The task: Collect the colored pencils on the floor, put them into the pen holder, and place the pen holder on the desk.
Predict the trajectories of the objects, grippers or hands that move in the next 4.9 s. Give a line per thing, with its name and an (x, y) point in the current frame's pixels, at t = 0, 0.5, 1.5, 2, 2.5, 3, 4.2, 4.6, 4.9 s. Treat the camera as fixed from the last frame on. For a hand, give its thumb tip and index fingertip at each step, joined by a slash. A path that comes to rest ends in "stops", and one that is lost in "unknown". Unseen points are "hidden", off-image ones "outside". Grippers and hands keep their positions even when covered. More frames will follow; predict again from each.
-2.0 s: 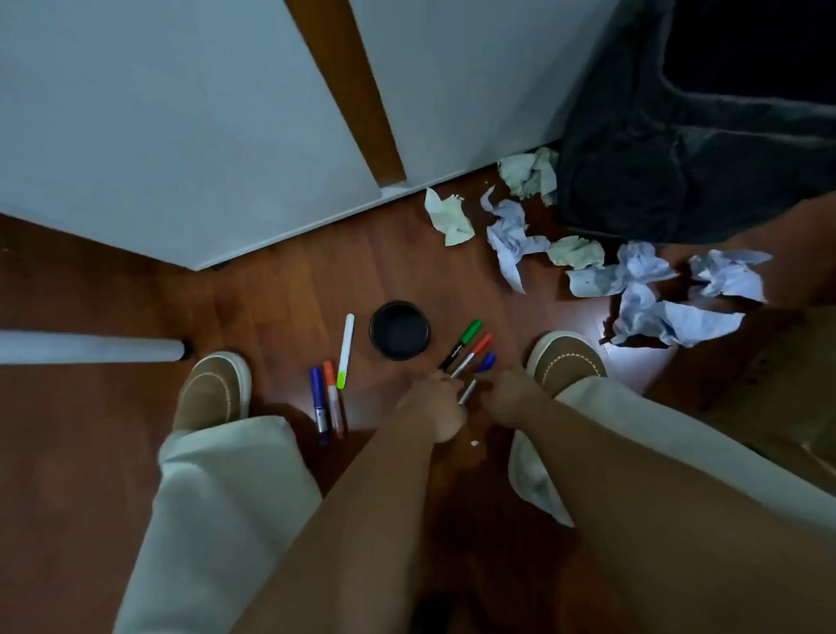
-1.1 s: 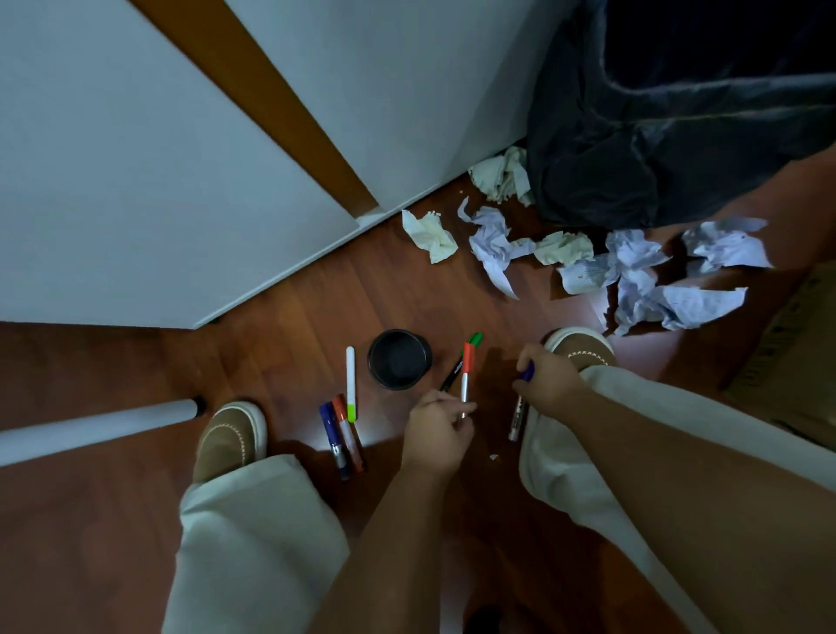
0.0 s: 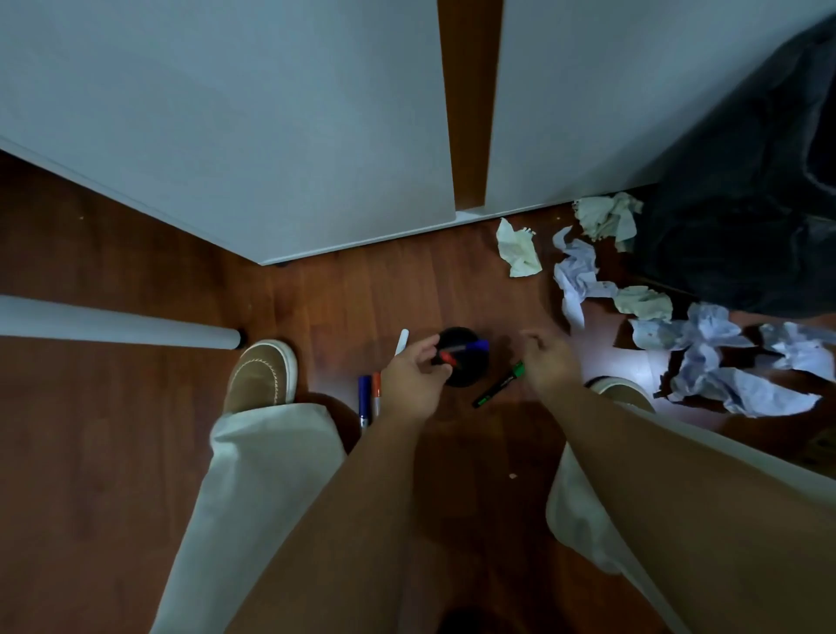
green-capped black marker: (500, 384) (504, 392) (491, 321) (478, 355) stops
white and lime highlighter: (401, 344) (401, 344) (408, 362) (441, 368) stops
thick blue marker: (364, 401) (364, 401) (364, 401) (364, 401) (364, 401) (364, 401) (305, 430) (313, 431) (353, 419)
thick orange-red marker: (378, 391) (378, 391) (378, 391) (378, 391) (378, 391) (375, 408) (315, 431) (398, 354) (465, 348)
left hand: (444, 366)/(435, 335) (412, 407)/(417, 386) (397, 374)/(399, 365) (415, 386)/(414, 355) (369, 430)/(370, 407) (328, 428)/(334, 396) (302, 405)/(297, 398) (304, 408)/(302, 402) (349, 417)/(340, 406)
right hand: (527, 339)/(518, 335) (504, 374)/(514, 375) (496, 312)/(504, 295) (495, 362)/(495, 336) (444, 418)/(442, 422) (357, 408)/(384, 386) (297, 441)/(312, 431) (383, 359)/(389, 352) (450, 346)/(460, 333)

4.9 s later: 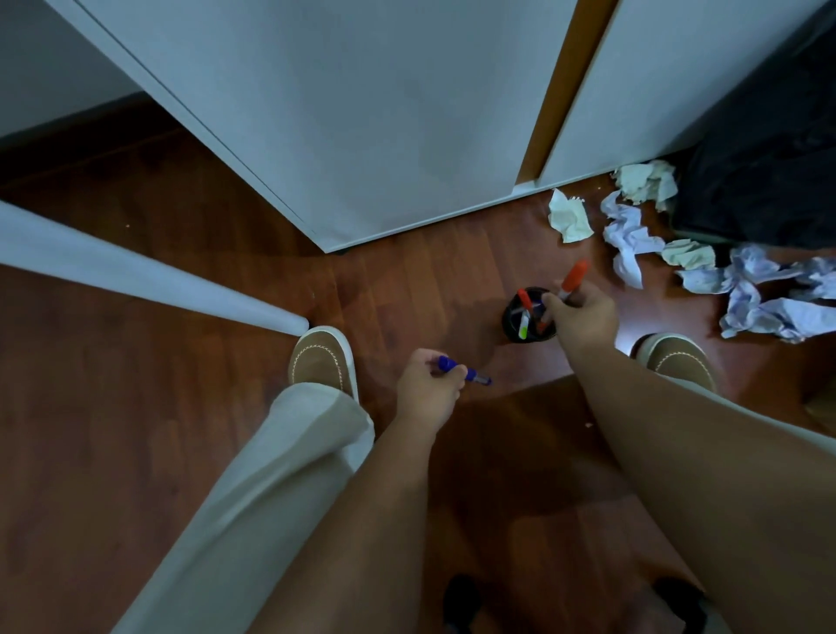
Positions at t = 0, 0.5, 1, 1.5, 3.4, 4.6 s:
thick blue marker: (462, 373) (502, 310) (511, 307) hidden hidden hidden
thick orange-red marker: (562, 295) (591, 295) hidden hidden hidden hidden
left hand: (463, 368)/(452, 360) (499, 305)/(493, 291) (521, 309)/(483, 290) (538, 297)/(531, 314) unknown
right hand: (548, 295)/(552, 284) (570, 303)/(569, 293) (572, 300)/(561, 302) (562, 285)/(555, 302) unknown

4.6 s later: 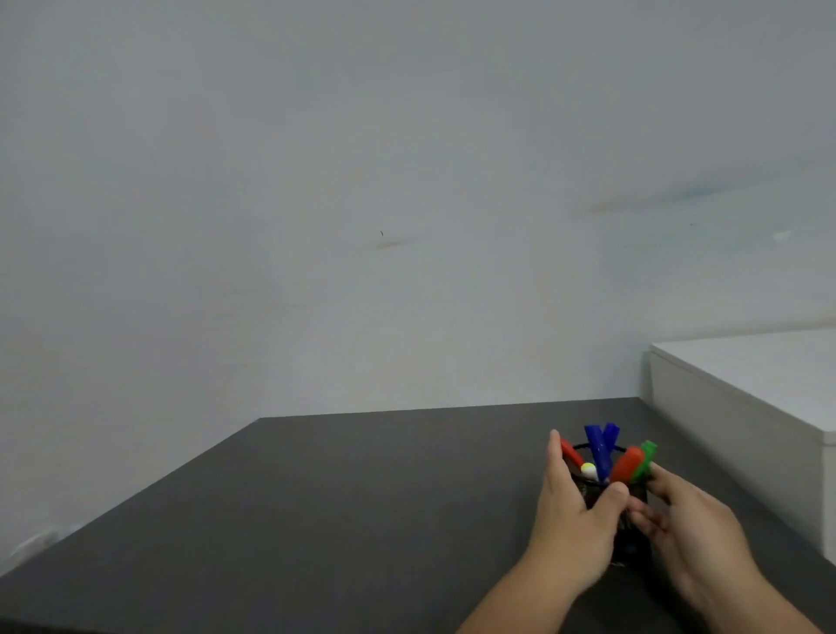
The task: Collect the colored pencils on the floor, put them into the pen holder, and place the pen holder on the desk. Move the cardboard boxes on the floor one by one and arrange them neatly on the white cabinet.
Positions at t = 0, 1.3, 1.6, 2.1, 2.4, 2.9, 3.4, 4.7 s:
black mesh pen holder: (617, 507) (577, 433) (580, 422) (586, 403) (587, 394) (589, 386) (604, 388) (604, 388)
left hand: (627, 486)/(558, 423) (574, 453)/(556, 433) (576, 437)/(559, 421) (575, 422)/(566, 403) (575, 415)/(566, 394) (590, 406)/(587, 401) (576, 428)/(573, 422) outside
right hand: (648, 478)/(634, 456) (606, 454)/(607, 431) (609, 443)/(611, 418) (609, 420)/(612, 400) (607, 412)/(614, 386) (595, 422)/(595, 414) (652, 442)/(641, 435) outside

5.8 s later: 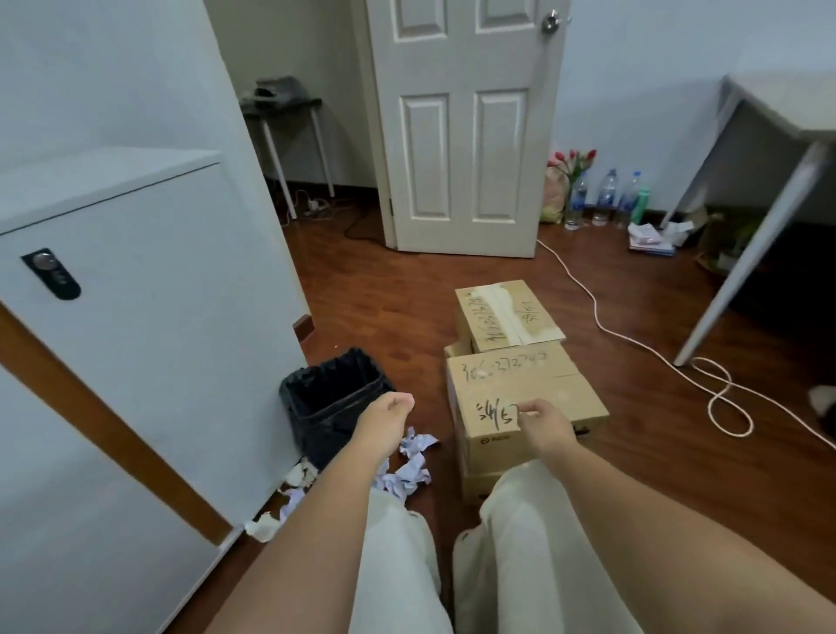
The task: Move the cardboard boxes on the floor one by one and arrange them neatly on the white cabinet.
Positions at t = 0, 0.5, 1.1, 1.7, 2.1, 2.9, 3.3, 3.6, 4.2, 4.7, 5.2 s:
cardboard box with handwritten numbers: (522, 403) (522, 403) (520, 392) (514, 394) (458, 322) outside outside outside outside outside outside
left hand: (409, 395)/(413, 395) (480, 407)/(474, 413) (485, 414)/(459, 423) (458, 388)/(438, 386) (384, 324)/(358, 307) outside unknown
right hand: (519, 413)/(514, 409) (585, 419)/(585, 417) (582, 409)/(608, 407) (585, 383)/(587, 385) (540, 339)/(540, 340) (58, 215)/(55, 135) outside outside outside outside outside

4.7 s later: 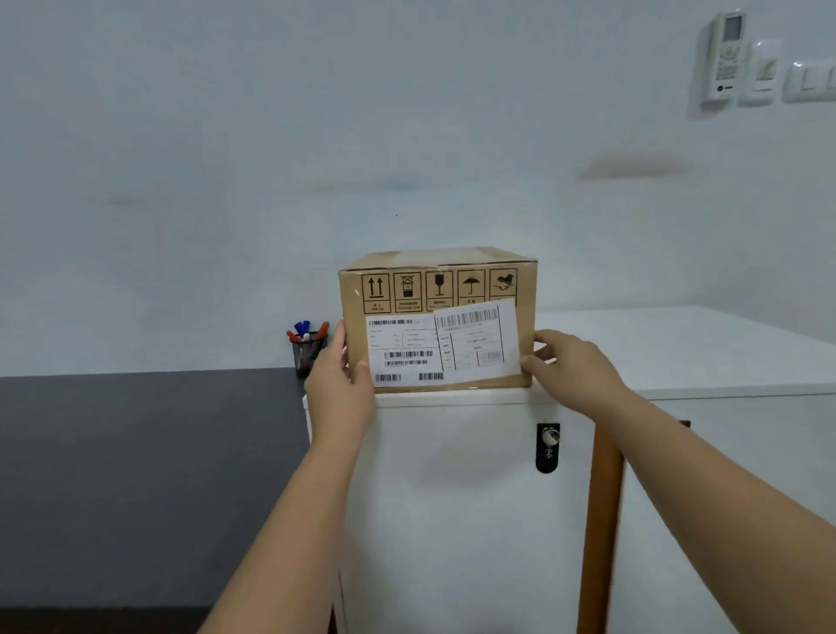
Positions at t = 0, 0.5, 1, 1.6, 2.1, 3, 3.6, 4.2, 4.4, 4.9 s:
cardboard box with handwritten numbers: (439, 320) (402, 304) (406, 300) (401, 304) stops
left hand: (359, 366)/(352, 315) (353, 354)/(314, 309) (359, 351)/(327, 315) (604, 488)/(602, 439) outside unknown
right hand: (526, 355)/(520, 340) (475, 344)/(476, 326) (480, 340)/(487, 334) (680, 538)/(664, 516) unknown

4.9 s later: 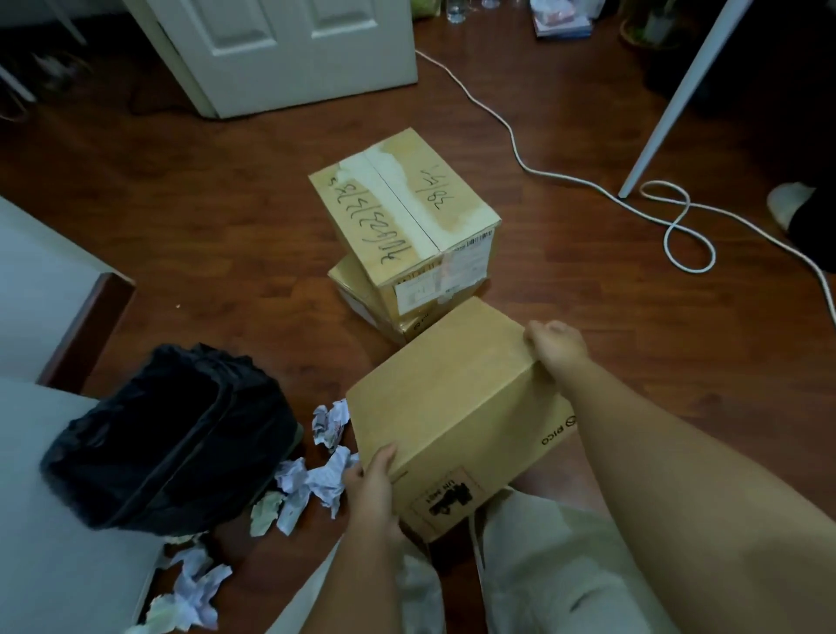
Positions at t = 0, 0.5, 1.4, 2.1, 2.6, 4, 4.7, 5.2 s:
plain-topped cardboard box: (460, 416) (315, 489) hidden hidden hidden hidden hidden hidden
left hand: (397, 443)/(378, 454) outside/(31, 516) unknown
right hand: (530, 332)/(531, 343) (524, 346)/(505, 362) unknown

